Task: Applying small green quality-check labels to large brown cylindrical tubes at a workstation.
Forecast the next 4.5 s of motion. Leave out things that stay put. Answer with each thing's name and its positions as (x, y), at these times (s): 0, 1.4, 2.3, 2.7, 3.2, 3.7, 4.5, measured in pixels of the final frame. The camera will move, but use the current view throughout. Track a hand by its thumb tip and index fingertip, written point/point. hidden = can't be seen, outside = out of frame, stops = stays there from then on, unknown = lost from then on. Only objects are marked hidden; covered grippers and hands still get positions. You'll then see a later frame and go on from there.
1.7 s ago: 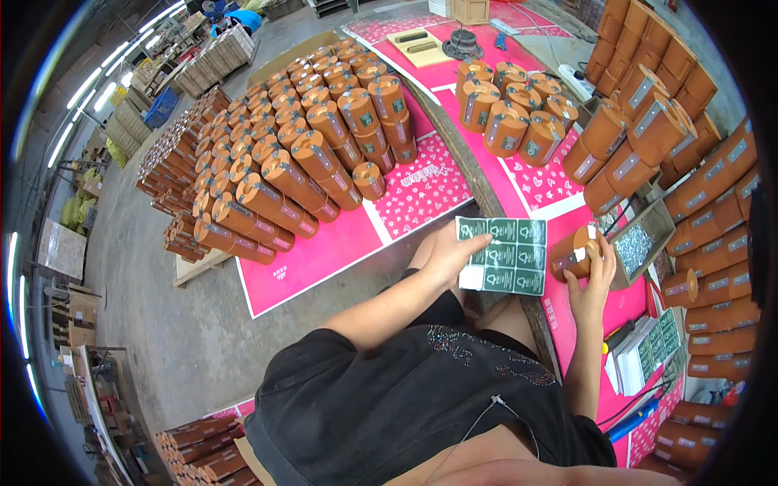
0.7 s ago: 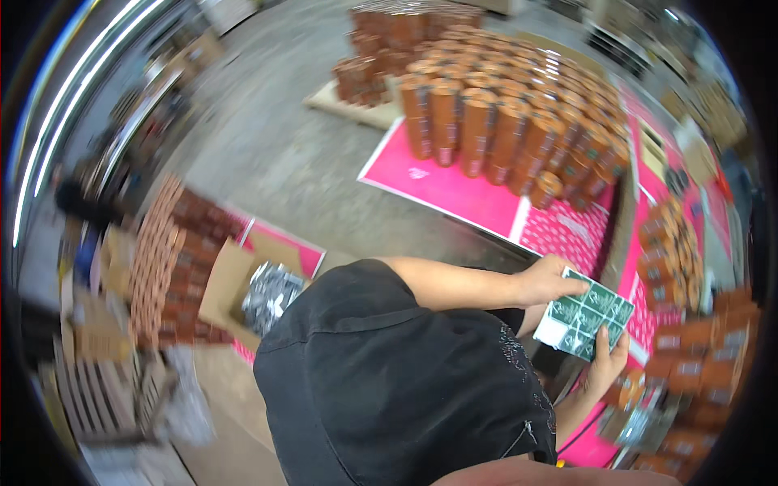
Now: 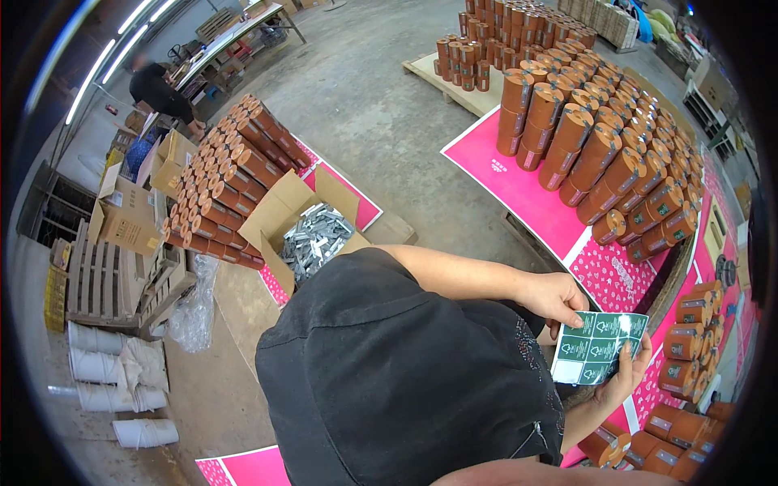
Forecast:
sheet of green labels: (598, 347) (596, 346) (587, 346) (577, 344) (598, 338) (591, 384) (587, 371)
small green label: (573, 347) (571, 347) (559, 350) (551, 351) (573, 350) (563, 392) (574, 381)
small green label: (579, 324) (577, 322) (561, 325) (548, 331) (567, 328) (561, 370) (581, 357)
left hand: (580, 325)/(576, 334) (575, 324)/(576, 331) (571, 337)/(578, 332) (570, 343)/(586, 334) (591, 340)/(603, 332) (577, 390)/(593, 381) (575, 378)/(587, 373)
right hand: (630, 342)/(640, 330) (628, 341)/(639, 328) (619, 341)/(632, 325) (611, 338)/(626, 320) (635, 371)/(653, 372) (603, 394)/(616, 397) (592, 375)/(612, 385)

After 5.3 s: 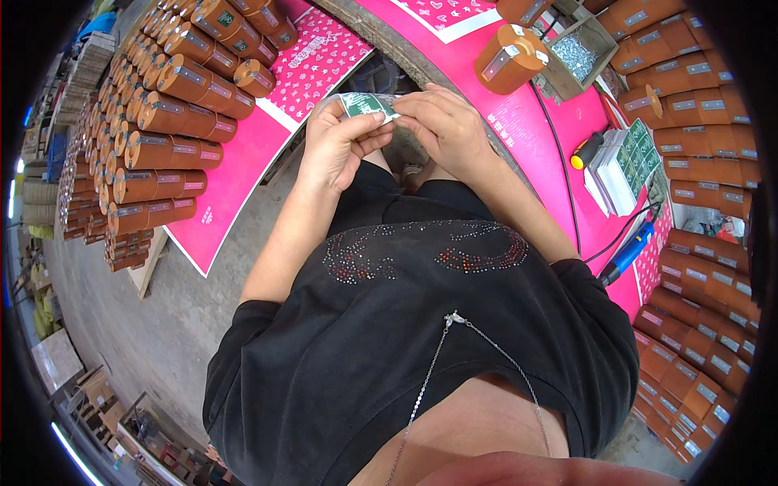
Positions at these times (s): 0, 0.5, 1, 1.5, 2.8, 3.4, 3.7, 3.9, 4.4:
sheet of green labels: (368, 107) (369, 106) (374, 126) (397, 149) (408, 126) (445, 119) (386, 126) (390, 144) (420, 176)
small green label: (367, 107) (373, 106) (375, 121) (373, 138) (409, 117) (485, 106) (508, 99) (494, 102) (519, 117)
left hand: (378, 114)/(375, 105) (386, 117)/(369, 108) (369, 106)/(353, 90) (367, 122)/(387, 117) (411, 132)/(419, 127) (408, 132)/(431, 127) (348, 128)/(354, 83) (362, 140)/(365, 120) (413, 138)/(410, 133)
right hand: (404, 121)/(404, 107) (406, 123)/(406, 115) (408, 136)/(406, 127) (416, 134)/(412, 136) (425, 142)/(427, 125) (503, 111)/(499, 95) (522, 94)/(524, 91) (507, 97)/(508, 93) (530, 112)/(532, 107)

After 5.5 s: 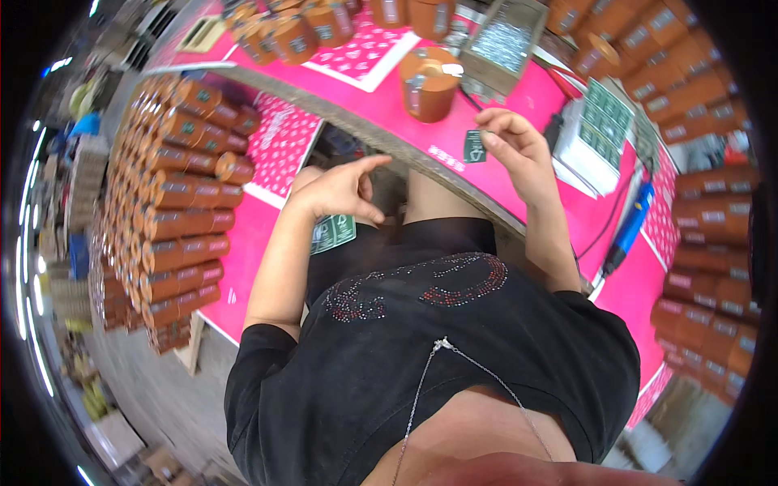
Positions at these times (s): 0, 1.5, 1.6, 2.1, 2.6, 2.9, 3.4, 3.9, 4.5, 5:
sheet of green labels: (332, 231) (352, 258) (352, 261) (349, 263) (350, 262) (352, 263) (354, 262) (355, 262) (367, 260) (366, 259)
brown cylindrical tube: (429, 84) (393, 184) (392, 186) (394, 186) (392, 185) (394, 185) (395, 185) (395, 186) (410, 179) (414, 176)
small green label: (475, 146) (399, 186) (397, 188) (396, 188) (395, 187) (397, 188) (397, 188) (396, 190) (404, 188) (410, 185)
left hand: (369, 210)/(378, 153) (389, 200)/(385, 157) (389, 204)/(384, 159) (371, 198)/(379, 158) (378, 204)/(377, 155) (385, 204)/(377, 155) (391, 203)/(379, 156) (392, 205)/(379, 157) (400, 206)/(377, 154) (402, 207)/(377, 154)
right hand: (488, 139)/(491, 138) (401, 171)/(406, 166) (397, 173)/(403, 168) (397, 173)/(405, 171) (396, 172)/(405, 169) (395, 175)/(406, 171) (394, 178)/(405, 176) (396, 177)/(407, 173) (403, 175)/(413, 174) (413, 164)/(429, 151)

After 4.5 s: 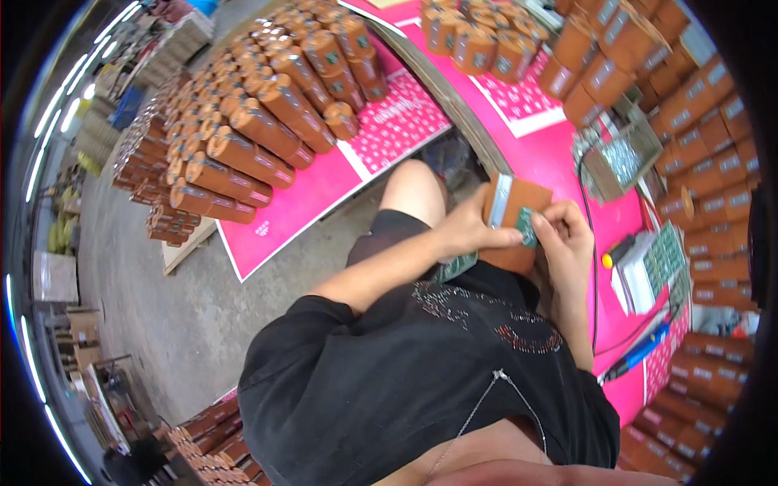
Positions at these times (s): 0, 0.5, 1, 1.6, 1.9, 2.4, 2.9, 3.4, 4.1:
sheet of green labels: (458, 266) (455, 265) (452, 263) (461, 258) (463, 254) (427, 194) (429, 186) (454, 216) (466, 253)
brown cylindrical tube: (514, 222) (516, 222) (510, 221) (496, 210) (488, 209) (512, 105) (495, 83) stops
brown cylindrical tube: (633, 40) (633, 40) (633, 40) (633, 40) (633, 40) (633, 40) (633, 40) (631, 44) (581, 185)
small green label: (526, 226) (529, 226) (519, 220) (517, 213) (513, 219) (515, 113) hidden hidden hidden
left hand: (519, 238)/(512, 188) (518, 240)/(508, 188) (515, 237)/(517, 179) (504, 178)/(517, 181) (515, 222)/(512, 167) (444, 134)/(440, 125) (424, 121)/(433, 124) (451, 155)/(467, 175) (437, 263)/(480, 242)
right hand: (536, 216)/(543, 219) (544, 212)/(559, 210) (523, 206)/(544, 172) (521, 214)/(542, 170) (517, 206)/(538, 165) (517, 106)/(547, 58) (486, 81)/(526, 53) (631, 28)/(662, 29) (574, 166)/(604, 142)

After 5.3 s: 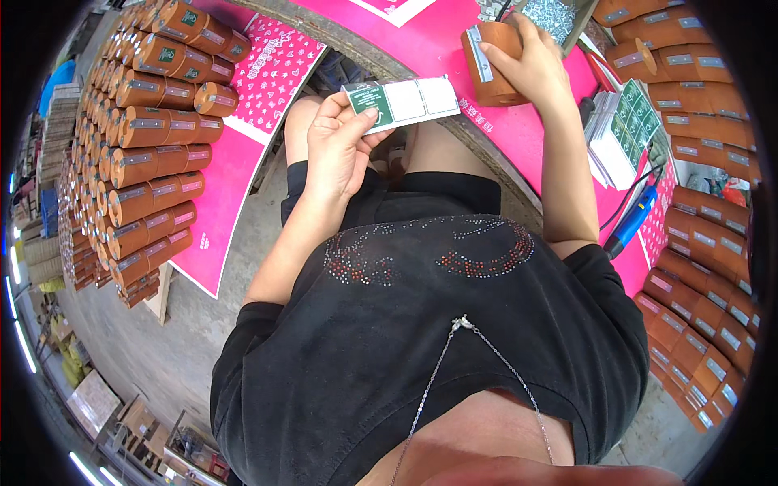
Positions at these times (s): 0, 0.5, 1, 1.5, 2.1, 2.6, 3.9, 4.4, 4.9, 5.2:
sheet of green labels: (401, 102) (396, 94) (329, 112) (326, 113) (404, 94) (376, 180) (437, 146) (454, 138) (456, 142) (457, 145)
brown cylindrical tube: (496, 63) (504, 64) (504, 64) (504, 64) (504, 64) (504, 64) (514, 62) stops
small green label: (370, 106) (392, 92) (401, 107) (407, 115) (390, 118) (446, 60) (536, 51) stops
left hand: (370, 109)/(363, 93) (373, 101)/(389, 86) (388, 113)/(385, 106) (388, 114)/(385, 111) (320, 113)/(333, 116) (354, 105)/(342, 112) (486, 53)/(453, 54) (514, 66)/(476, 59) (510, 69)/(465, 59) (506, 72)/(461, 60)
right hand: (487, 44)/(515, 14) (418, 105)/(408, 96) (408, 121)/(407, 105) (406, 120)/(409, 112) (408, 112)/(391, 119) (456, 78)/(443, 75) (521, 44)/(522, 51) (513, 47)/(512, 53) stops

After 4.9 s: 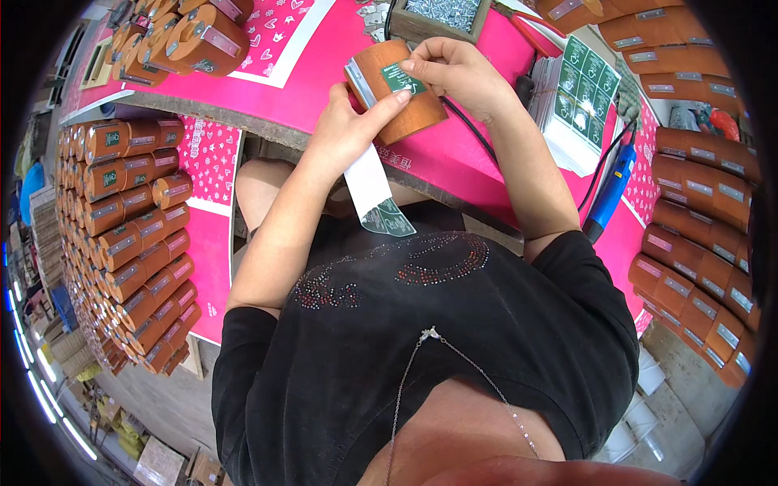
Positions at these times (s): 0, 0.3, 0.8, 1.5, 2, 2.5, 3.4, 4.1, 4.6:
sheet of green labels: (374, 194) (378, 195) (375, 193) (370, 167) (324, 184) (251, 259) (195, 281) (193, 322) (179, 275)
brown cylindrical tube: (396, 91) (396, 90) (398, 91) (397, 91) (380, 104) (108, 31) outside (33, 236) (33, 236)
small green label: (404, 80) (404, 80) (404, 81) (400, 89) (389, 106) (109, 53) outside (34, 237) (34, 237)
left hand: (404, 94)/(364, 88) (403, 98)/(361, 90) (402, 95)/(361, 86) (370, 60)/(357, 72) (290, 81)/(308, 81) (172, 193)/(198, 171) (125, 280)/(130, 256) (127, 384)/(111, 349) (154, 308)/(120, 290)
right hand: (399, 64)/(407, 65) (399, 65)/(407, 64) (404, 54)/(426, 33) (399, 61)/(410, 43) (365, 72)/(390, 24) unknown

